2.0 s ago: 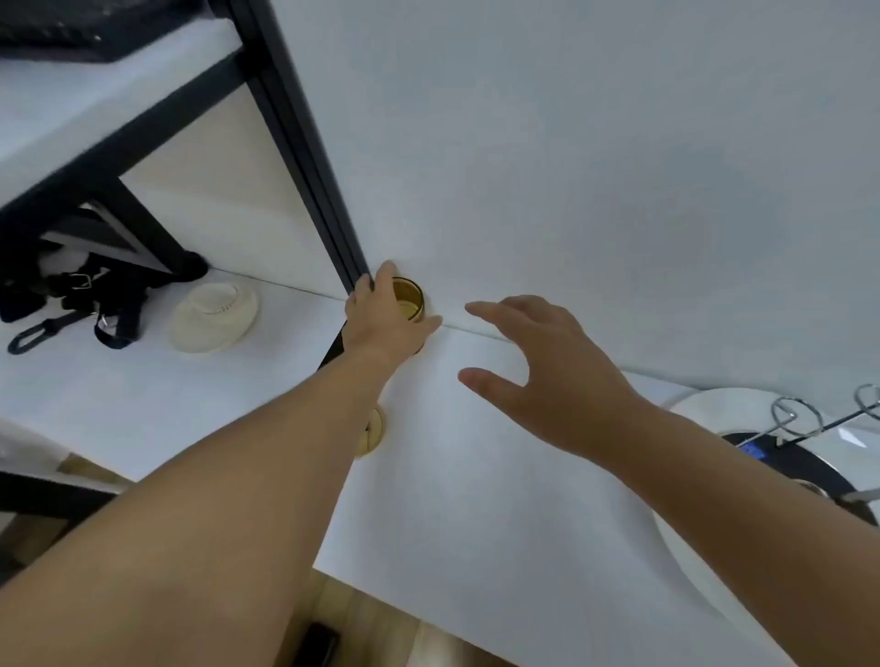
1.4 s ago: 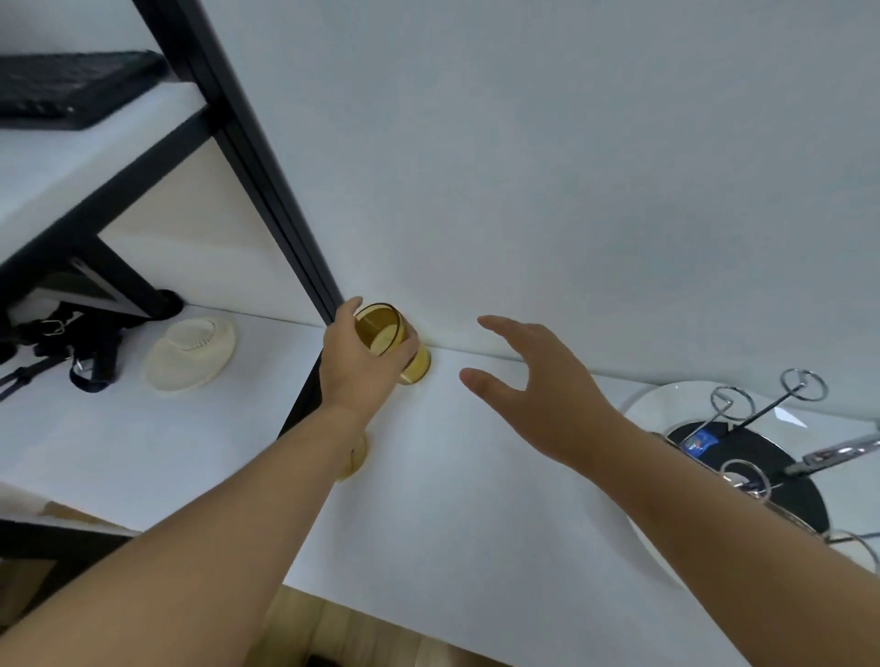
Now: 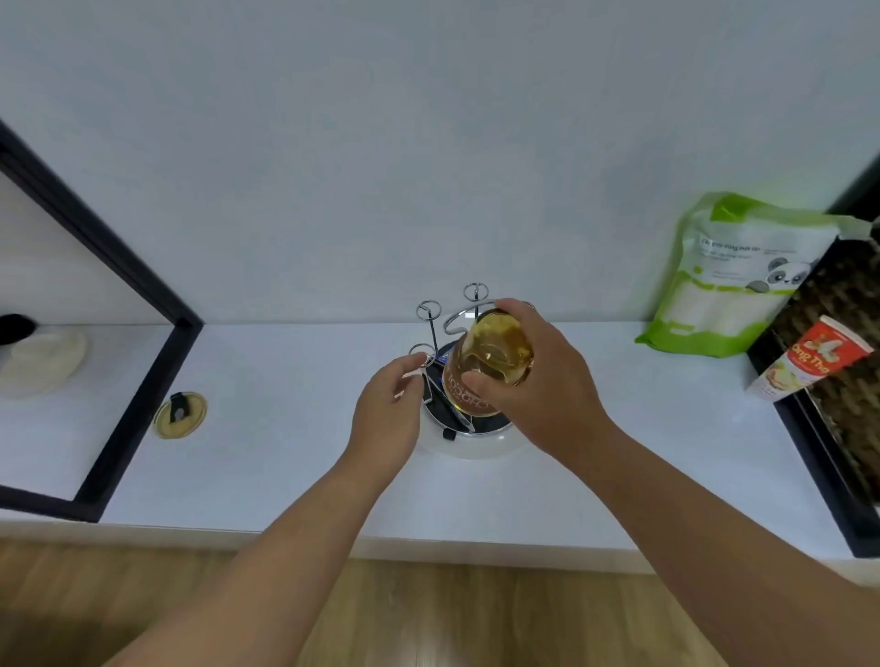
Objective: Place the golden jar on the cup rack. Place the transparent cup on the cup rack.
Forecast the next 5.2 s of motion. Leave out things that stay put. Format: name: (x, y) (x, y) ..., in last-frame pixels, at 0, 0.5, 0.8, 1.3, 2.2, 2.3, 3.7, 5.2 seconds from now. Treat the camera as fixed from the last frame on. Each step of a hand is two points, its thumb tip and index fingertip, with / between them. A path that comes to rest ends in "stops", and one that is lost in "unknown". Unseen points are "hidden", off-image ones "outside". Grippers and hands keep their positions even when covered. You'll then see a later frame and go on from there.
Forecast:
golden amber jar: (487, 362) (470, 383) (472, 387) (493, 387) (511, 369) stops
metal cup rack with round base: (461, 392) (457, 381) (456, 382) (459, 381) (471, 382) (470, 374) stops
left hand: (414, 377)/(427, 355) (423, 379)/(425, 347) (419, 379)/(422, 351) (427, 395)/(435, 375) (443, 397)/(427, 348) (445, 396)/(428, 346) unknown
right hand: (466, 377)/(492, 309) (450, 409)/(468, 344) (455, 416)/(470, 352) (471, 411)/(489, 333) (501, 399)/(503, 332) (500, 398)/(503, 331) unknown

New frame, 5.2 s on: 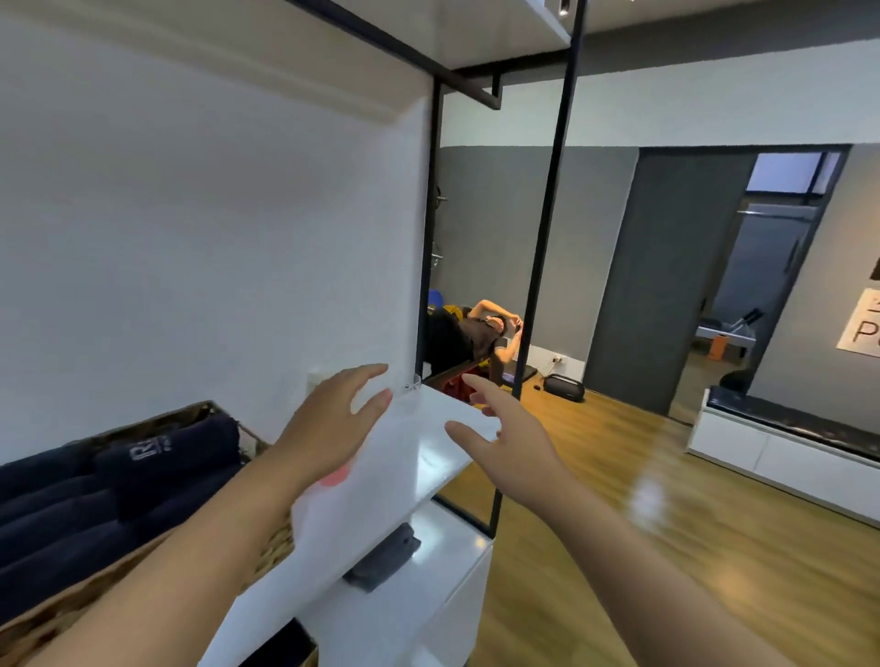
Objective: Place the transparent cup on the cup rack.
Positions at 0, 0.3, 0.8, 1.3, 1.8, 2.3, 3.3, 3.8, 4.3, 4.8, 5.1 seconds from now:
transparent cup with small print: (410, 386) (410, 386) (410, 386) (410, 386) (405, 393) (405, 365) hidden hidden hidden hidden hidden
left hand: (385, 390)/(385, 364) (407, 369)/(400, 346) (413, 367)/(398, 343) (407, 386)/(391, 366) (406, 391)/(392, 371) (410, 390)/(387, 362) unknown
right hand: (449, 420)/(467, 372) (456, 374)/(470, 339) (433, 376)/(438, 353) (410, 386)/(417, 362) (402, 393)/(405, 372) (403, 369)/(405, 336) unknown

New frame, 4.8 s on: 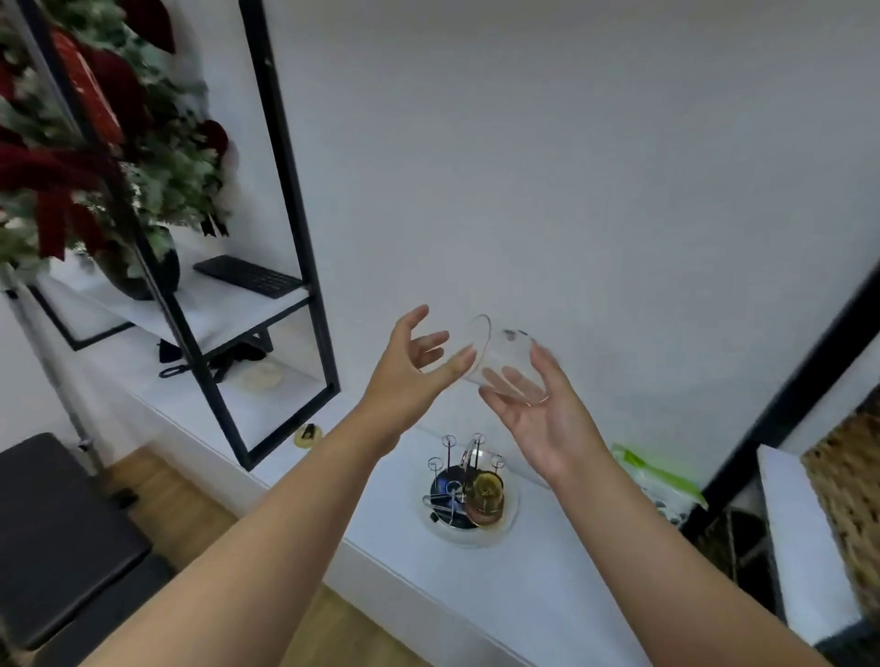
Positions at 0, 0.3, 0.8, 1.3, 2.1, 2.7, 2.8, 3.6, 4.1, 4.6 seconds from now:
transparent cup with small print: (506, 362) (455, 347) (446, 429) (444, 473) (442, 476) (445, 490) (447, 492) (468, 491) (476, 493) (476, 493)
metal cup rack with round base: (463, 496) (463, 496) (463, 496) (453, 477) (448, 476) (439, 475) stops
left hand: (476, 346)/(430, 304) (410, 325)/(417, 317) (408, 402)/(420, 403) (424, 451)/(443, 461) (431, 471)/(447, 479) (441, 480)/(448, 488) (442, 482)/(447, 491) (444, 484)/(448, 472) (445, 490)/(447, 474) (451, 440)/(453, 438)
right hand: (521, 349)/(522, 348) (469, 337)/(501, 333) (445, 441)/(486, 408) (440, 490)/(464, 452) (434, 494)/(464, 451) (435, 509)/(462, 470) (437, 511)/(461, 474) (467, 515)/(484, 478) (472, 512)/(488, 476) (484, 483)/(496, 439)

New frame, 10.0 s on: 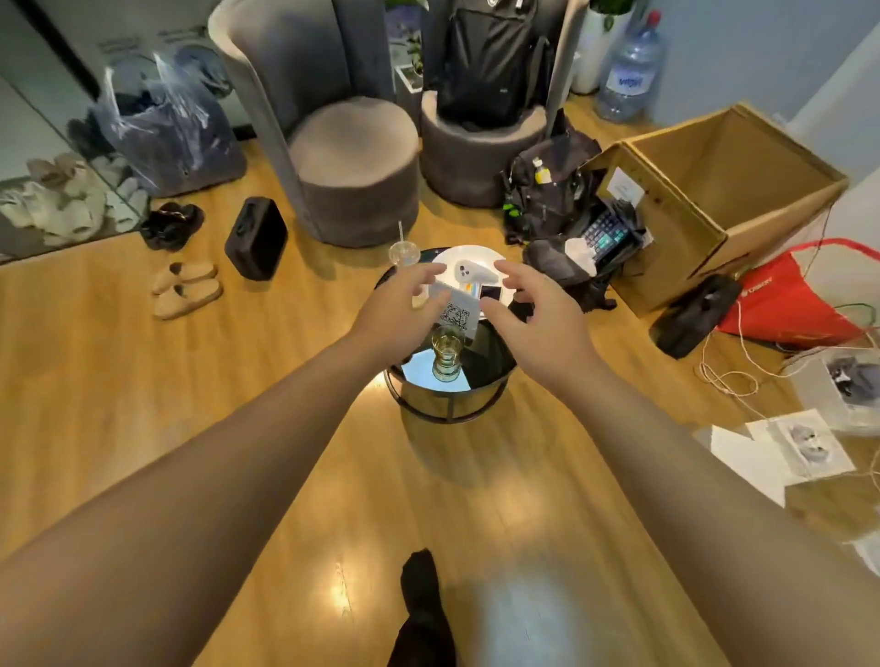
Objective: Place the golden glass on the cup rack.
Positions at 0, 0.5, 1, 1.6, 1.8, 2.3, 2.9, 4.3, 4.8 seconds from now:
golden tinted drinking glass: (447, 345) (447, 345) (447, 345) (451, 345) (459, 339) (469, 254) outside hidden hidden
left hand: (448, 288)/(444, 264) (459, 337)/(447, 312) (473, 348)/(450, 314) (466, 352)/(454, 324) (475, 341)/(460, 313) (497, 248)/(471, 208) outside unknown
right hand: (487, 293)/(498, 257) (469, 314)/(475, 292) (479, 340)/(479, 318) (475, 343)/(477, 321) (480, 336)/(487, 316) (501, 250)/(491, 216) outside unknown

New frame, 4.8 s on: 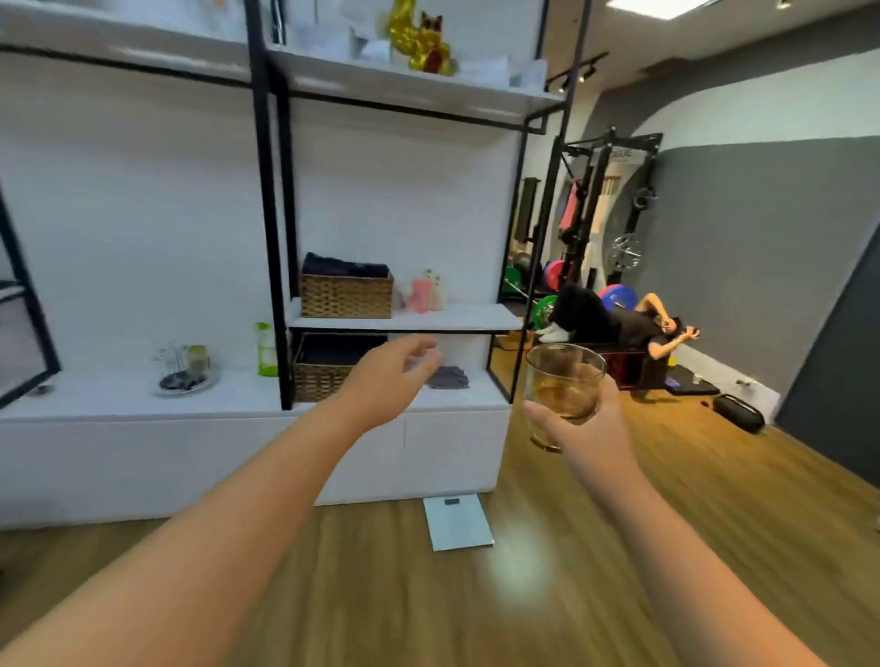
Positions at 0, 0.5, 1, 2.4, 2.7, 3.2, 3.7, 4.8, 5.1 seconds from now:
golden tinted drinking glass: (562, 393) (400, 306) (329, 268) (132, 233) (96, 232) (73, 223) (97, 244) (153, 338) (155, 348)
left hand: (437, 354)/(437, 343) (328, 298)/(329, 295) (284, 263)/(282, 262) (90, 214)/(87, 214) (86, 216)/(75, 208) (84, 216)/(58, 199) (99, 233)/(90, 220) (138, 355)/(135, 338) (152, 362)/(145, 346)
right hand: (522, 407)/(565, 368) (377, 312)/(401, 290) (316, 274)/(330, 255) (114, 235)/(134, 222) (78, 235)/(97, 223) (64, 235)/(73, 218) (90, 247)/(109, 245) (149, 333)/(162, 329) (148, 344)/(162, 339)

